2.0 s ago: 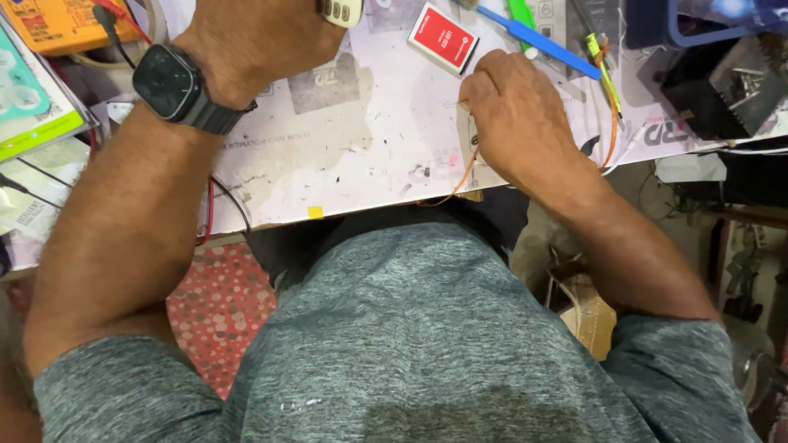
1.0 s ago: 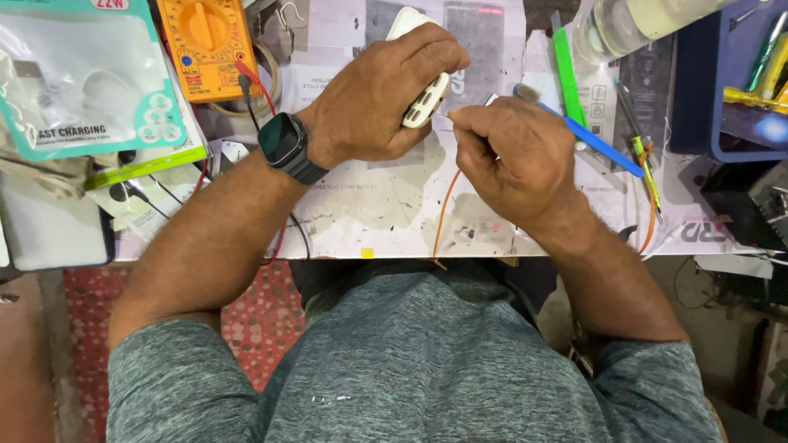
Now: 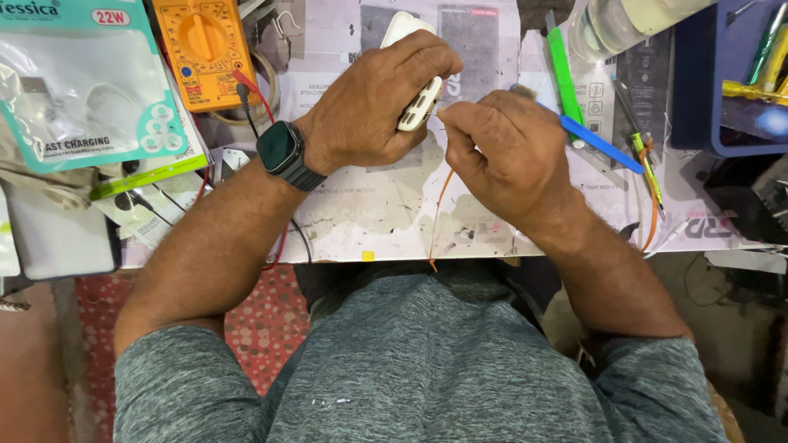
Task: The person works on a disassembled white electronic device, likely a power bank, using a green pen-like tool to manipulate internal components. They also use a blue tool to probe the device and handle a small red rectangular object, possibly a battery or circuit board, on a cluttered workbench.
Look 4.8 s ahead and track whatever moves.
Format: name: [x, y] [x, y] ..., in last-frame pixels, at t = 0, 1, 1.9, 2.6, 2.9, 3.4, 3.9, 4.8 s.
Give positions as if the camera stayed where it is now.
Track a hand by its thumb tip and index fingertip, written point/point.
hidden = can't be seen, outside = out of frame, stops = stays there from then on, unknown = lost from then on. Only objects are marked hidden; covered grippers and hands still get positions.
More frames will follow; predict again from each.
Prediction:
white keypad phone: [419, 105] [423, 102] [423, 97] [422, 89] [423, 86] [421, 75] [425, 86] [426, 98]
metal pin on orange string: [447, 180] [456, 169] [441, 163] [431, 159] [430, 157] [439, 149] [438, 142] [437, 153]
left hand: [418, 120]/[451, 67] [424, 117]/[454, 66] [423, 114]/[452, 62] [433, 105]/[446, 55] [433, 104]/[444, 51] [427, 85]/[427, 24] [432, 89]/[437, 38] [441, 106]/[451, 51]
right hand: [452, 119]/[452, 112] [457, 96]/[462, 89] [452, 106]/[456, 99] [445, 117]/[446, 109] [454, 108]/[451, 100] [448, 109]/[451, 94] [460, 89]/[470, 66] [462, 103]/[474, 95]

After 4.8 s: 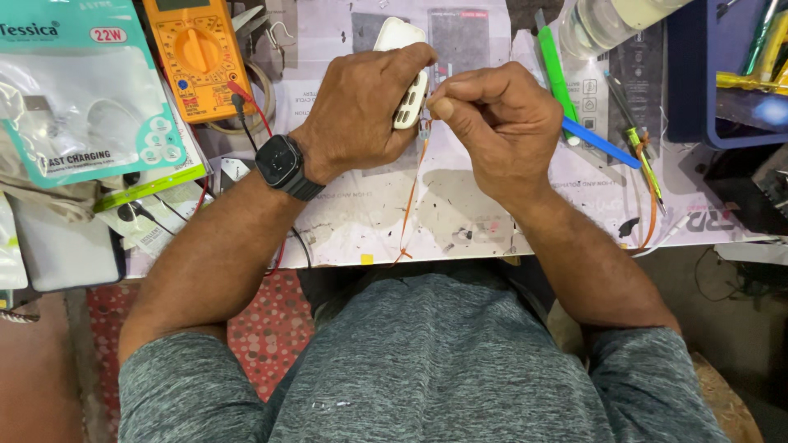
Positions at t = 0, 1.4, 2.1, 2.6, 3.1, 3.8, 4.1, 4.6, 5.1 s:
metal pin on orange string: [421, 153] [432, 155] [434, 160] [433, 153] [435, 159] [442, 161] [437, 161] [435, 157] [430, 157]
left hand: [426, 107]/[431, 53] [415, 104]/[418, 69] [416, 107]/[413, 77] [414, 106]/[415, 69] [416, 103]/[411, 69] [414, 105]/[411, 76] [415, 106]/[411, 76] [417, 104]/[414, 72] [415, 111]/[425, 68]

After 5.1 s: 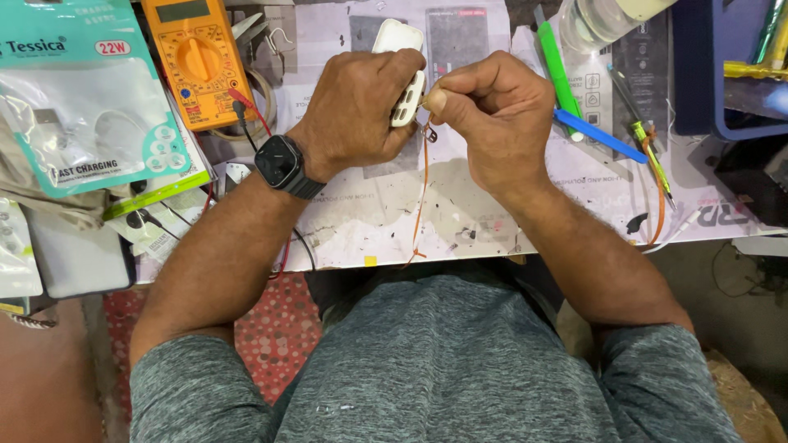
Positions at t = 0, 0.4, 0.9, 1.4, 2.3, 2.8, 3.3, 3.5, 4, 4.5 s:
left hand: [411, 110]/[418, 68] [412, 108]/[412, 70] [412, 104]/[412, 66] [414, 117]/[425, 67] [417, 123]/[425, 83] [418, 120]/[424, 80] [416, 120]/[423, 80] [417, 120]/[424, 81] [419, 117]/[419, 77] [413, 105]/[411, 74]
right hand: [436, 96]/[448, 92] [433, 99]/[445, 94] [437, 97]/[448, 90] [427, 109]/[435, 101] [430, 115]/[439, 103] [430, 110]/[441, 101] [430, 109]/[443, 99] stops

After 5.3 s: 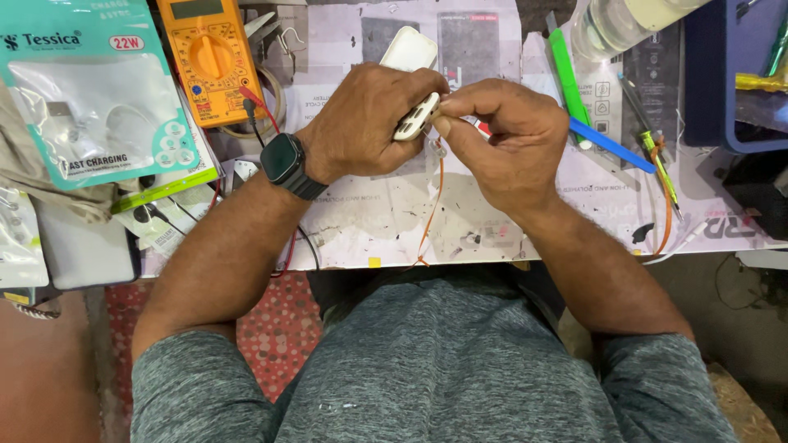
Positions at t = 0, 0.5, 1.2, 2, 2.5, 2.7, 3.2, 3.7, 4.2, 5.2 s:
white keypad phone: [416, 117] [422, 106] [410, 96] [404, 111] [407, 115] [408, 115] [412, 116] [415, 109] [417, 98] [418, 111]
metal pin on orange string: [442, 167] [447, 157] [446, 150] [444, 152] [442, 155] [441, 155] [443, 162] [439, 153] [428, 154] [448, 151]
left hand: [422, 130]/[439, 90] [447, 125]/[454, 88] [417, 116]/[402, 66] [418, 104]/[426, 78] [420, 106]/[424, 84] [422, 107]/[425, 85] [419, 104]/[427, 81] [422, 101]/[429, 69] [434, 101]/[424, 62] [425, 102]/[422, 77]
right hand: [445, 120]/[450, 110] [456, 108]/[465, 100] [458, 96]/[470, 89] [452, 102]/[464, 98] [445, 108]/[459, 103] [444, 109]/[458, 101] [445, 111]/[450, 106] [444, 105]/[450, 100] [431, 98]/[433, 106] [448, 94]/[450, 89]

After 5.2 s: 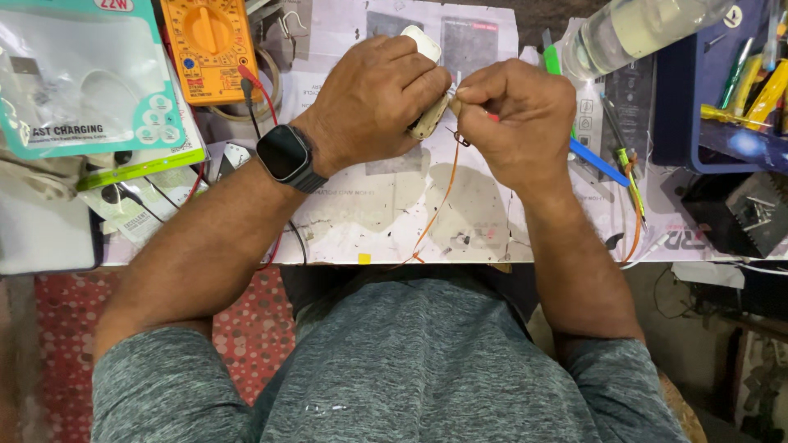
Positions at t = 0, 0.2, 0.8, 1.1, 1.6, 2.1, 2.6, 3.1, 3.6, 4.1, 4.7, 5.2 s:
left hand: [436, 108]/[439, 83] [431, 109]/[441, 84] [430, 106]/[442, 77] [430, 106]/[440, 81] [434, 106]/[444, 77] [450, 110]/[451, 71] [450, 107]/[451, 72] [438, 108]/[449, 76] [440, 116]/[451, 88] [440, 112]/[452, 78] [431, 113]/[448, 80] [435, 110]/[445, 88]
right hand: [462, 104]/[466, 99] [463, 106]/[466, 100] [462, 113]/[469, 108] [461, 107]/[469, 102] [465, 104]/[472, 101] [450, 109]/[466, 116] [464, 111]/[477, 112] [467, 109]/[473, 105] [470, 109]/[473, 106] [469, 109]/[474, 105] [466, 108]/[471, 104] [470, 117]/[472, 115]

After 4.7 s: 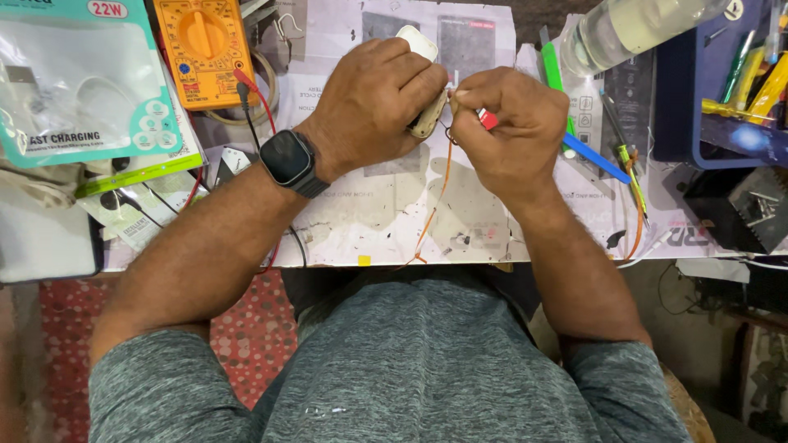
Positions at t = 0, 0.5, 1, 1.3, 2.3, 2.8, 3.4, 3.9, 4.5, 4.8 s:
white keypad phone: [428, 116] [431, 125] [431, 122] [431, 128] [433, 121] [432, 129] [432, 132] [434, 132] [430, 127] [429, 126]
metal pin on orange string: [449, 158] [456, 167] [454, 162] [459, 171] [460, 166] [459, 170] [462, 169] [465, 171] [473, 180] [483, 194]
left hand: [426, 110]/[442, 77] [430, 107]/[440, 85] [428, 111]/[442, 83] [431, 113]/[441, 91] [429, 108]/[443, 82] [432, 112]/[438, 91] [431, 112]/[439, 94] [430, 110]/[442, 93] [425, 114]/[443, 91] [430, 108]/[437, 95]
right hand: [461, 105]/[465, 101] [465, 114]/[467, 112] [465, 107]/[469, 106] [462, 112]/[465, 110] [469, 106]/[471, 105] [463, 115]/[466, 112] [462, 115]/[464, 113] [466, 116]/[466, 112] [477, 125]/[480, 118] [493, 151]/[503, 150]

